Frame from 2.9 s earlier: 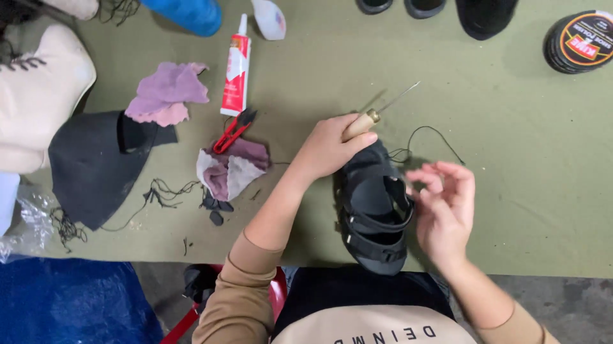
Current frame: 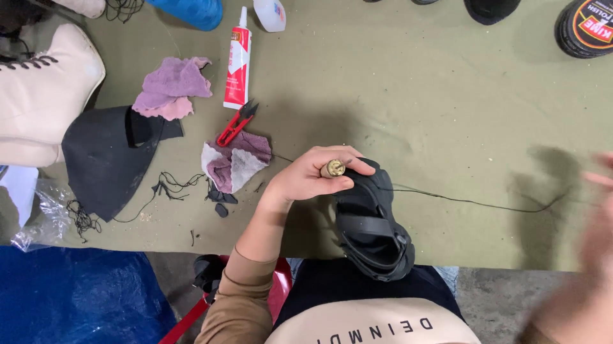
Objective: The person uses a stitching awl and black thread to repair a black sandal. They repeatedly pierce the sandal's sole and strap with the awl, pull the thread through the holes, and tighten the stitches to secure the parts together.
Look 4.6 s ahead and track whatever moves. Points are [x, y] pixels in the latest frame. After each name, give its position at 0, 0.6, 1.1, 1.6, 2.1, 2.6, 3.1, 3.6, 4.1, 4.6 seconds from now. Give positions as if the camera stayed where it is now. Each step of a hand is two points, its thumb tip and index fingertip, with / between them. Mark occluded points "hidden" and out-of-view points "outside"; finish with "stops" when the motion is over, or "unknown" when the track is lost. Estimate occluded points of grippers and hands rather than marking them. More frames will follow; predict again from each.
black sandal: [372, 220] [369, 208] [371, 208] [373, 212] [362, 222] [376, 212] [350, 227] [356, 204] [348, 203] [379, 183]
wooden-handled stitching awl: [334, 169] [297, 197] [275, 200] [278, 186] [290, 169] [268, 208] [280, 197] [302, 150] [295, 148] [328, 185]
black stitching thread: [479, 203] [513, 198] [513, 201] [513, 203] [506, 204] [503, 195] stops
left hand: [351, 182]/[363, 161] [315, 207]/[309, 209] [306, 211]/[308, 223] [300, 196]/[301, 212] [321, 165]/[327, 161] [305, 199]/[316, 201] [315, 194]/[316, 162] [330, 152]/[339, 133] [324, 147]/[337, 128] [358, 182]/[360, 151]
right hand: [610, 188]/[609, 159] [372, 198]/[376, 165] [374, 197]/[384, 167] [389, 203]/[392, 175] [385, 209]/[378, 177] [404, 194]/[397, 168] [352, 224]/[360, 187] [359, 193]/[390, 173] [353, 192]/[384, 174] [395, 139]/[401, 127]

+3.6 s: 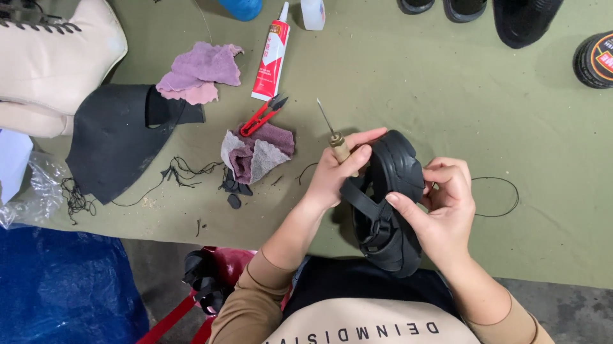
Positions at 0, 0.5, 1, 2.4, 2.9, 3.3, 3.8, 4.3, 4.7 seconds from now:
black sandal: [388, 204] [380, 202] [409, 186] [422, 175] stops
wooden-handled stitching awl: [339, 146] [333, 144] [363, 182] [389, 156] [387, 150] [388, 149] [389, 149] [397, 147] [399, 146]
left hand: [369, 150]/[376, 134] [365, 144]/[376, 128] [394, 181]/[399, 152] [379, 169]/[379, 149] [379, 161]/[379, 146] [380, 160]/[380, 143] [380, 160]/[380, 141] [380, 158]/[390, 136] [381, 158]/[391, 136]
right hand: [392, 193]/[423, 177] [385, 191]/[416, 177] [424, 146]/[430, 136] [432, 181]/[436, 180] stops

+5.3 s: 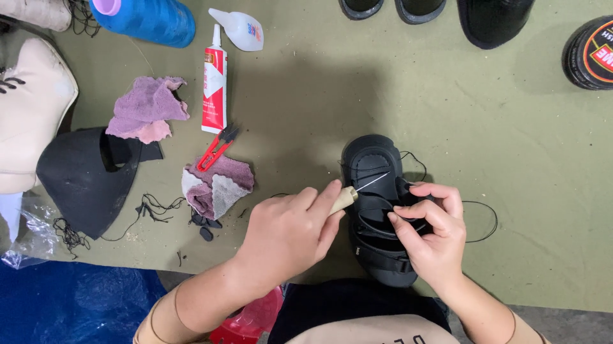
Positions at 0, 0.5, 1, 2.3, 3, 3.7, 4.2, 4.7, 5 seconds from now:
left hand: [335, 212]/[336, 186] [333, 210]/[334, 186] [332, 210]/[334, 184] [331, 212]/[333, 184] [337, 206]/[342, 187] [338, 207]/[342, 183] [337, 210]/[342, 180] [337, 208]/[345, 180] [347, 205]/[344, 178]
right hand: [394, 214]/[396, 214] [394, 214]/[396, 214] [394, 213]/[398, 214] [396, 212]/[400, 212] [396, 212]/[400, 212] [396, 211]/[400, 211] [394, 218]/[456, 164] [383, 243]/[393, 200] [389, 230]/[384, 210]

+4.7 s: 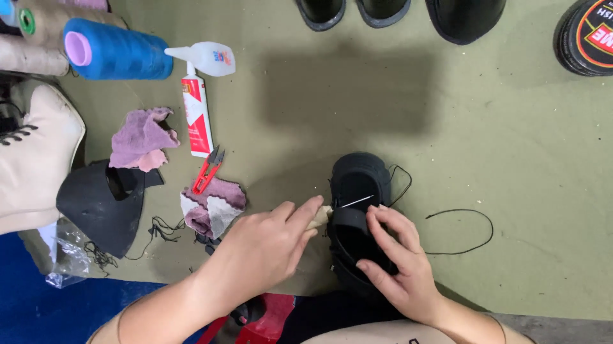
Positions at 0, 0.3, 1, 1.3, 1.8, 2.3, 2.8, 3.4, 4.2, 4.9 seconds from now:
black sandal: [362, 226] [365, 221] [365, 220] [365, 218] [365, 216] [364, 216] [364, 216] [366, 216] [360, 220] [302, 242]
wooden-handled stitching awl: [322, 215] [327, 210] [335, 208] [336, 204] [338, 201] [341, 201] [345, 202] [355, 200] [327, 200] [273, 215]
left hand: [311, 231]/[318, 200] [321, 226]/[319, 196] [328, 220]/[326, 194] [329, 216]/[329, 192] [332, 212]/[333, 189] [332, 214]/[334, 187] [340, 213]/[336, 189] [348, 211]/[339, 193] [327, 210]/[318, 198] [270, 226]/[281, 210]
right hand: [363, 262]/[370, 216] [372, 246]/[363, 227] [378, 238]/[362, 227] [379, 236]/[361, 224] [383, 234]/[361, 223] [383, 234]/[359, 225] [383, 234]/[359, 225] [383, 233]/[362, 222] [380, 267]/[360, 253] [293, 305]/[266, 293]

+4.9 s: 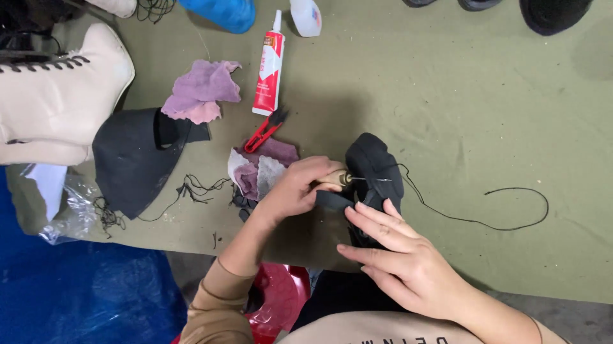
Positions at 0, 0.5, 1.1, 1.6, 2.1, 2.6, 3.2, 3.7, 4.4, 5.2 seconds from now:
black sandal: [375, 203] [364, 228] [360, 229] [360, 227] [359, 227] [360, 225] [360, 224] [361, 224] [358, 225] [364, 220]
wooden-handled stitching awl: [339, 178] [327, 191] [324, 192] [324, 189] [322, 189] [324, 187] [323, 187] [323, 186] [322, 188] [328, 181]
black stitching thread: [498, 227] [498, 227] [447, 165] [438, 166] [430, 162] [409, 170] [411, 170] [410, 172] [412, 165] [410, 161]
left hand: [339, 187]/[344, 176] [329, 197]/[333, 189] [324, 196]/[330, 188] [319, 194]/[330, 185] [306, 201]/[333, 182] [308, 200]/[332, 180] [308, 199]/[332, 179] [307, 200]/[333, 178] [304, 201]/[331, 180] [311, 193]/[332, 175]
right hand: [367, 264]/[340, 249] [418, 200]/[439, 138] [490, 170]/[469, 182] [458, 153]/[453, 157] [431, 151]/[419, 146] [384, 196]/[395, 189] [381, 200]/[387, 196] [376, 195]/[390, 185] [380, 191]/[393, 181] [395, 193]/[393, 182]

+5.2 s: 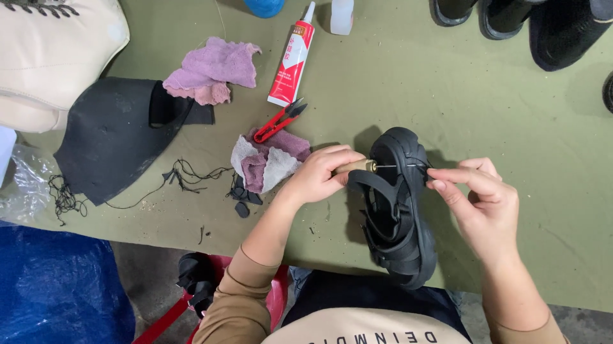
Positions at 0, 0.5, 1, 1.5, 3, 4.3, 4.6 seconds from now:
black sandal: [397, 207] [402, 208] [402, 208] [401, 210] [402, 208] [409, 205] [423, 199]
wooden-handled stitching awl: [365, 166] [367, 164] [365, 164] [365, 167] [367, 165] [372, 161] [396, 163]
black stitching thread: [421, 164] [433, 168] [440, 164] [462, 153] [442, 172] [470, 153] [475, 152]
left hand: [353, 175]/[364, 163] [360, 173]/[366, 162] [360, 171]/[365, 162] [358, 175]/[365, 166] [361, 171]/[365, 164] [366, 169]/[372, 160] [393, 172]/[387, 168]
right hand: [433, 184]/[433, 174] [439, 183]/[446, 158] [466, 168]/[475, 126] [528, 141]/[531, 108] [450, 159]/[458, 157] [426, 181]/[430, 165] [447, 192]/[446, 164]

